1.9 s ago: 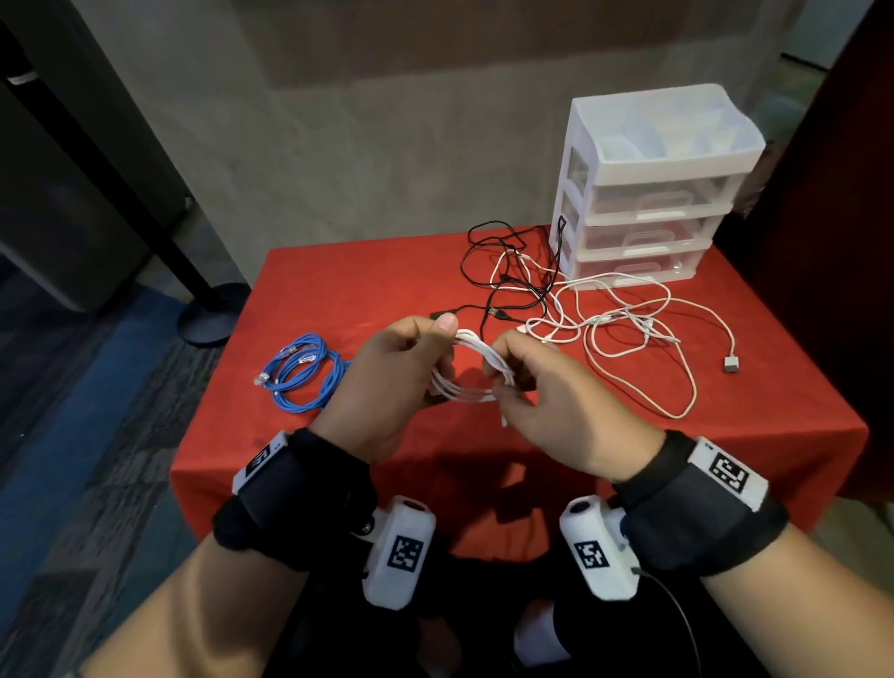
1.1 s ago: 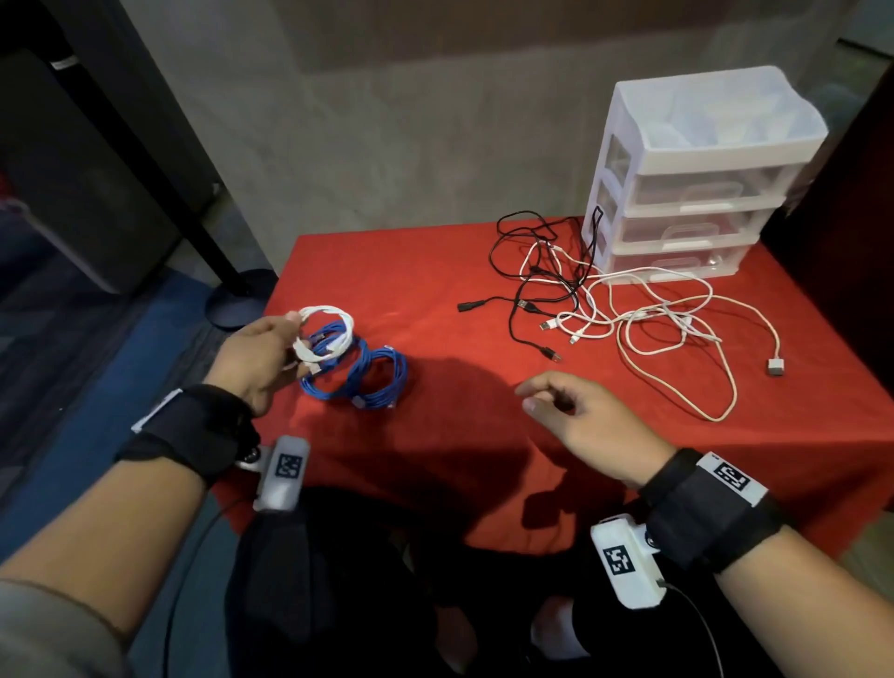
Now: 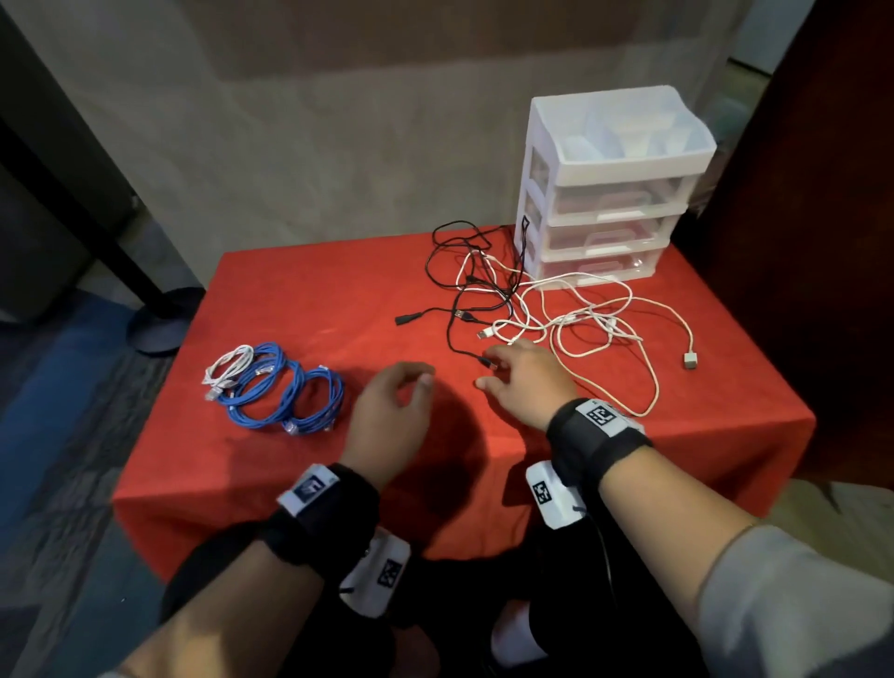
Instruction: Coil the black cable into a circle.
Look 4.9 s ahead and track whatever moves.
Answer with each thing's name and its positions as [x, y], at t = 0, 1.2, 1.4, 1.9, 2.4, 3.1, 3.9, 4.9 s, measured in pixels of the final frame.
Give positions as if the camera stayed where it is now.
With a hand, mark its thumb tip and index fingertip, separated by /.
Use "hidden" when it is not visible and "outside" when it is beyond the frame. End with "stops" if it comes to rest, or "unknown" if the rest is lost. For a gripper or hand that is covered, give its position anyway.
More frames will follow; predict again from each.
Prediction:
long black cable: [468, 291] [381, 351] [401, 364] [400, 383] [406, 390] [402, 392] [382, 373] [353, 385]
left hand: [427, 377]/[432, 374] [322, 293]/[333, 312] [394, 339]/[402, 367] [399, 396]/[432, 382] [415, 395]/[430, 374] [410, 392]/[412, 398] [331, 313]/[347, 326] [330, 341]/[336, 366]
right hand: [479, 381]/[485, 362] [415, 414]/[411, 416] [417, 376]/[414, 368] [428, 365]/[428, 363] [420, 352]/[422, 358] [416, 370]/[419, 373] [424, 427]/[405, 416] [469, 345]/[471, 359]

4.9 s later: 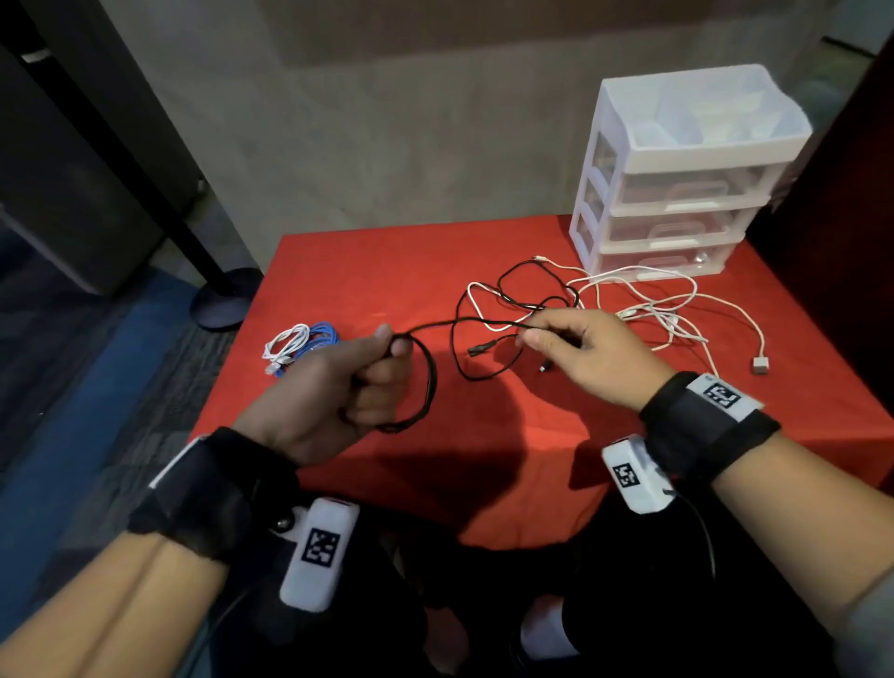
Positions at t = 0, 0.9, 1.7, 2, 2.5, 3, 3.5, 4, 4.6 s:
long black cable: [419, 366] [472, 400] [478, 397] [485, 398] [475, 380] [422, 330] [479, 389] [378, 318] [454, 370]
left hand: [391, 323]/[397, 347] [468, 354]/[474, 387] [474, 353]/[472, 379] [485, 352]/[500, 390] [449, 326]/[452, 359] [380, 275]/[414, 278] [483, 353]/[467, 382] [344, 273]/[352, 304] [424, 325]/[432, 354]
right hand: [524, 335]/[525, 349] [496, 351]/[529, 351] [482, 402]/[482, 392] [509, 367]/[487, 355] [518, 347]/[525, 353] [492, 396]/[469, 385] [515, 350]/[530, 354] [553, 313]/[564, 327] [513, 347]/[510, 350]

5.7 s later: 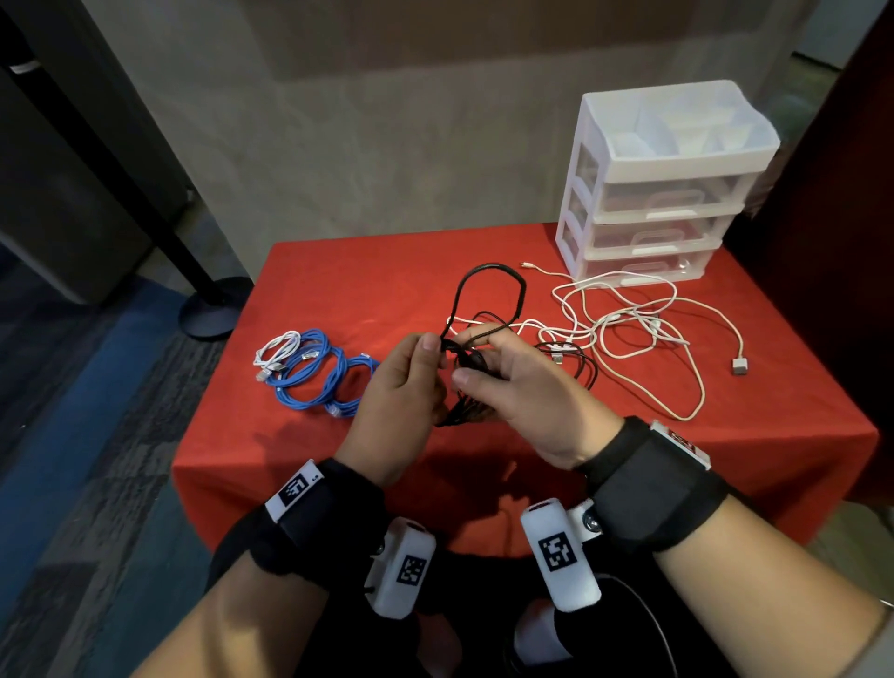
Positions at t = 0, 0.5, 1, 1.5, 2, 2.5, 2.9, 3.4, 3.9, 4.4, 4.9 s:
long black cable: [464, 370] [384, 340] [440, 349] [453, 358] [455, 375] [477, 415] [477, 413] [475, 420] [459, 412] [468, 413] [469, 420]
left hand: [429, 336]/[442, 365] [341, 292]/[358, 317] [405, 308]/[428, 328] [408, 312]/[444, 337] [441, 323]/[471, 356] [465, 343]/[489, 397] [456, 329]/[466, 398] [468, 364]/[488, 394] [435, 369]/[437, 382] [446, 368]/[455, 397] [453, 358]/[465, 389]
right hand: [456, 375]/[450, 348] [539, 395]/[538, 397] [487, 348]/[490, 338] [458, 368]/[452, 361] [461, 396]/[439, 367] [484, 324]/[490, 315] [471, 356]/[471, 372] [481, 354]/[473, 381] [471, 403]/[468, 349] [482, 393]/[480, 375] [484, 386]/[478, 378]

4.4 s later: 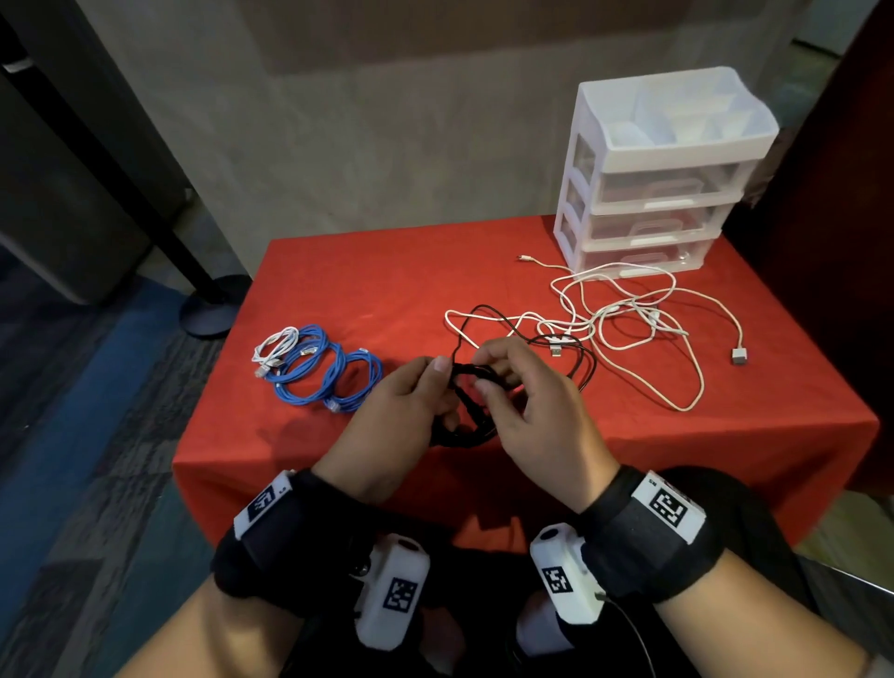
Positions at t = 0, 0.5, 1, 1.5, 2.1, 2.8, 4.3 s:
left hand: [443, 360]/[453, 390] [450, 351]/[462, 382] [473, 375]/[472, 375] [463, 375]/[467, 374] [461, 373]/[468, 371] [466, 372]/[485, 362] [453, 407]/[443, 422]
right hand: [479, 385]/[477, 367] [480, 377]/[474, 370] [494, 378]/[491, 366] [485, 385]/[487, 386] [492, 377]/[494, 373] [479, 361]/[475, 372] [462, 361]/[467, 369]

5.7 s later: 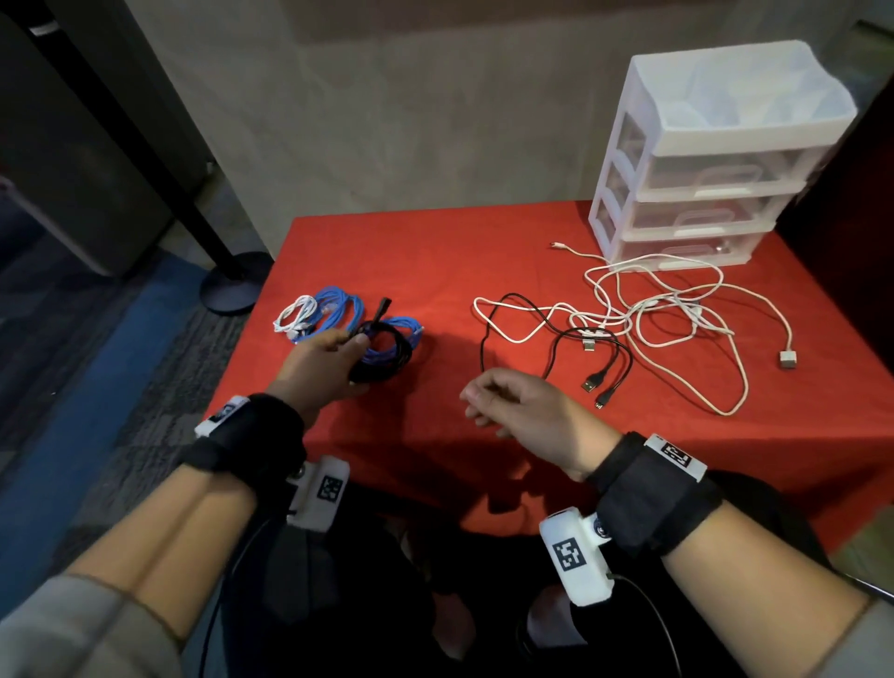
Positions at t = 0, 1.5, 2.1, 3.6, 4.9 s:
long black cable: [377, 350] [408, 320] stops
thin black cable: [548, 343] [391, 217] [526, 305] [513, 285] [544, 372]
larger blue cable coil: [328, 316] [326, 296] stops
smaller blue cable coil: [397, 338] [414, 308] stops
left hand: [366, 337]/[368, 347] [304, 151]/[328, 163] [446, 213]/[466, 238] [461, 295]/[470, 317] [510, 353]/[490, 365]
right hand: [472, 389]/[467, 401] [559, 331]/[580, 316] [585, 232]/[566, 236] [550, 313]/[553, 337] [510, 331]/[514, 336]

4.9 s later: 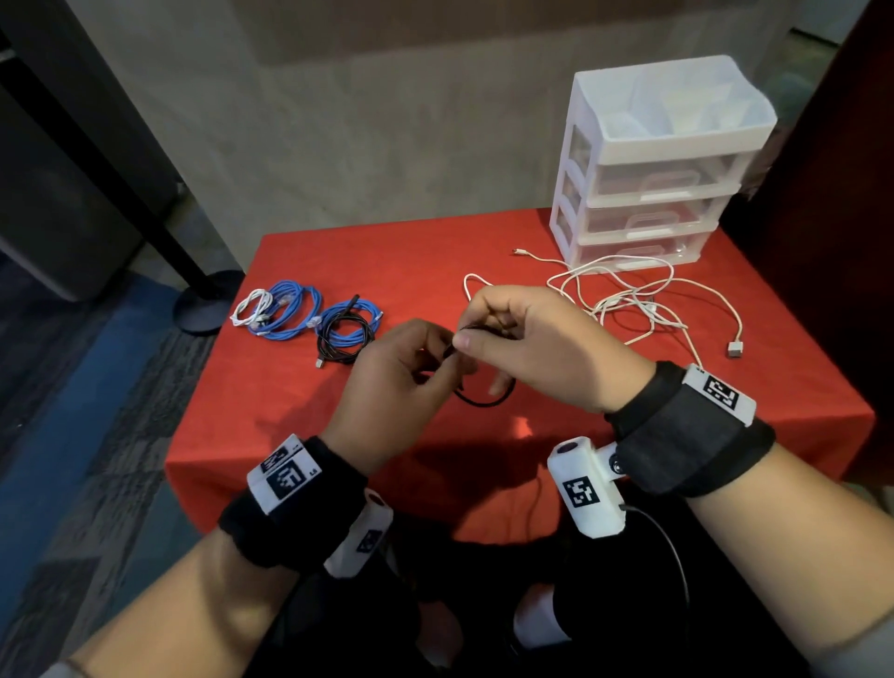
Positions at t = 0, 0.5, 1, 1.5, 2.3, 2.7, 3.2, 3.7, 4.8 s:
thin black cable: [475, 370] [462, 369] [448, 360] [424, 374] [420, 338] [402, 336] [450, 336] [466, 345] [405, 338]
left hand: [466, 357]/[448, 370] [443, 326]/[454, 357] [432, 316]/[441, 341] [397, 299]/[412, 322] [381, 300]/[395, 321] [359, 291]/[375, 310] [415, 312]/[436, 338] [429, 322]/[444, 356] [367, 288]/[385, 313]
right hand: [464, 336]/[468, 340] [462, 336]/[461, 334] [475, 313]/[472, 325] [458, 411]/[466, 421] [503, 354]/[502, 358] [482, 397]/[482, 418] [462, 338]/[439, 345] [475, 356]/[468, 353] [528, 391]/[514, 389]

